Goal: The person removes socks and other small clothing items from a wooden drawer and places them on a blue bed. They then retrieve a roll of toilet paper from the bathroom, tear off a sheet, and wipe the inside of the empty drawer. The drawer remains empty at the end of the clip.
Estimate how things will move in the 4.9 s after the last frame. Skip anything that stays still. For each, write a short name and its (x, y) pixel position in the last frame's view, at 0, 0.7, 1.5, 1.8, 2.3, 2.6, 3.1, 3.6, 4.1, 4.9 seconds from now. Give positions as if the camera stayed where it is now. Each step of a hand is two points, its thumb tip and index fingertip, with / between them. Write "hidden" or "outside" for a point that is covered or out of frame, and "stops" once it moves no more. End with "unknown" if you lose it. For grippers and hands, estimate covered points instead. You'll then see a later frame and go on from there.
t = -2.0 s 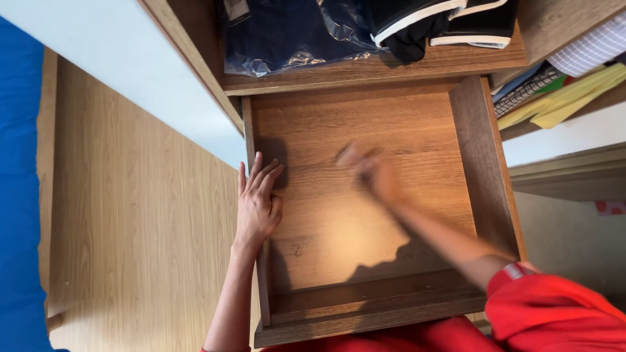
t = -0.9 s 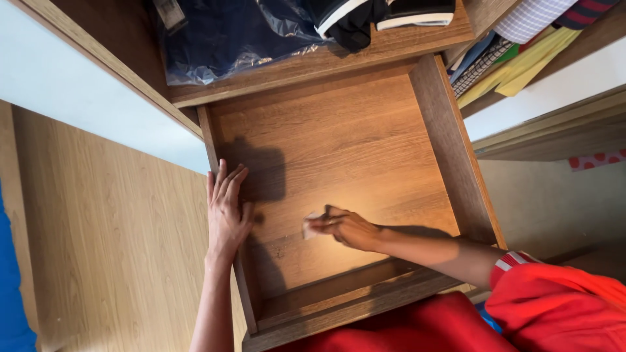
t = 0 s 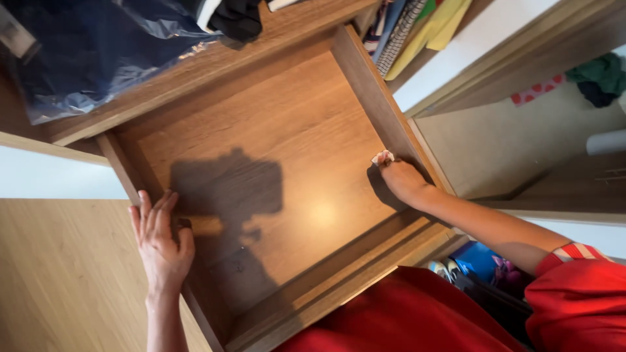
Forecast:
crumpled white toilet paper: (382, 157) (402, 200) (291, 282) (250, 309) (219, 272) (200, 250) (226, 294) (222, 295) (256, 208) (255, 263)
left hand: (178, 233)/(175, 197) (243, 349)/(232, 312) (272, 347)/outside (268, 350)/outside outside outside outside outside outside (250, 286)/(223, 280)
right hand: (387, 166)/(381, 167) (399, 191)/(400, 203) (301, 278)/(300, 276) (258, 306)/(259, 305) (236, 286)/(237, 283) (206, 257)/(206, 258) (231, 291)/(236, 291) (231, 286)/(231, 297) (269, 215)/(261, 212) (259, 223)/(259, 220)

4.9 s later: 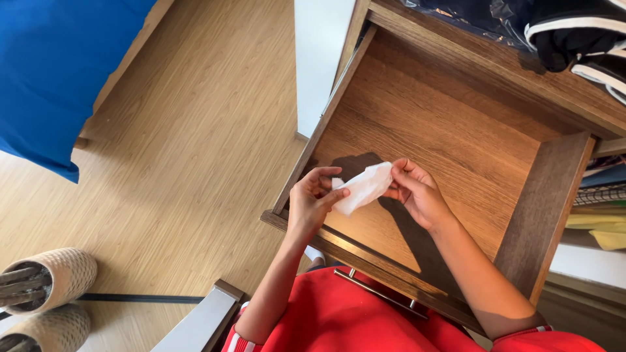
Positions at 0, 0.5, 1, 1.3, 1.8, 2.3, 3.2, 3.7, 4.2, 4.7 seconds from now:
crumpled white toilet paper: (363, 188) (352, 177) (325, 176) (324, 184) (347, 196) (324, 191) (339, 208) (371, 180) (358, 187) (323, 189)
left hand: (350, 193)/(338, 171) (300, 184)/(289, 172) (302, 184)/(291, 172) (302, 184)/(291, 172) (303, 185)/(291, 173) (302, 184)/(290, 173) (304, 183)/(290, 172) (314, 186)/(312, 184) (356, 192)/(355, 186) (317, 191)/(319, 184)
right hand: (393, 170)/(393, 169) (366, 194)/(368, 189) (334, 189)/(335, 176) (334, 195)/(323, 185) (347, 200)/(339, 186) (339, 196)/(326, 194) (345, 215)/(336, 212) (371, 178)/(367, 176) (362, 186)/(354, 176) (349, 239)/(338, 211)

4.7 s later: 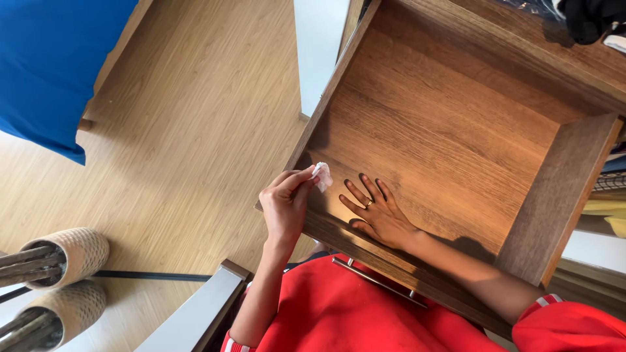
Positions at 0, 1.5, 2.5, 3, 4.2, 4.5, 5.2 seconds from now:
crumpled white toilet paper: (322, 176) (288, 192) (306, 179) stops
left hand: (315, 178)/(317, 171) (279, 196)/(281, 193) (296, 188)/(300, 176) stops
right hand: (350, 226)/(340, 198) (288, 126)/(239, 101) (351, 218)/(330, 205) (333, 127)/(312, 120) (359, 116)/(356, 81) (384, 179)/(391, 152) (310, 209)/(305, 199)

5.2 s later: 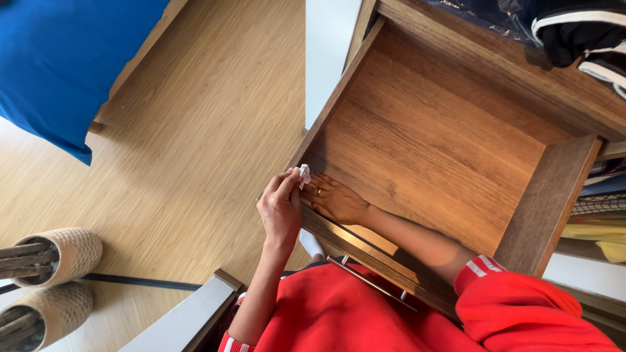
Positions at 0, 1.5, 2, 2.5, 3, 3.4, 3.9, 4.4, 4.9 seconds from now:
crumpled white toilet paper: (304, 175) (419, 206) (398, 200) (400, 182) (340, 151) (327, 170) (317, 174) (308, 183) (270, 204)
left hand: (297, 182)/(300, 173) (406, 205)/(418, 200) (388, 202)/(397, 193) (397, 184)/(397, 177) (322, 156)/(333, 150) (317, 176)/(321, 171) (306, 179)/(310, 174) (296, 189)/(300, 183) (261, 209)/(263, 203)
right hand: (307, 207)/(303, 198) (495, 149)/(546, 154) (447, 117)/(474, 120) (367, 79)/(377, 72) (350, 145)/(342, 140) (402, 211)/(404, 189) (320, 210)/(315, 201) (353, 195)/(330, 181) (201, 101)/(217, 122)

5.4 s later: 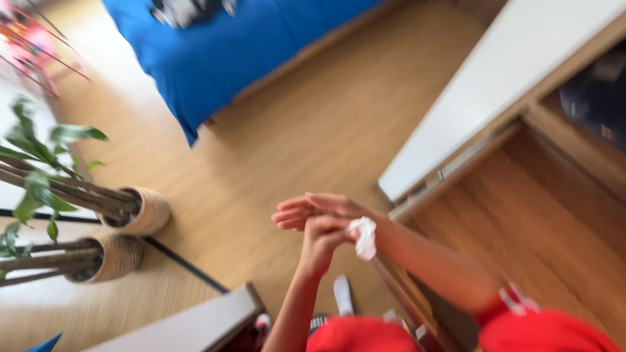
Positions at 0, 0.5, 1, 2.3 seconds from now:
crumpled white toilet paper: (364, 237) (325, 219) (489, 292) (307, 150)
left hand: (358, 232)/(359, 225) (322, 219)/(316, 215) (472, 289)/(480, 292) (262, 99)/(259, 105)
right hand: (310, 196)/(281, 209) (394, 169)/(375, 160) outside/(461, 325) (306, 154)/(310, 147)

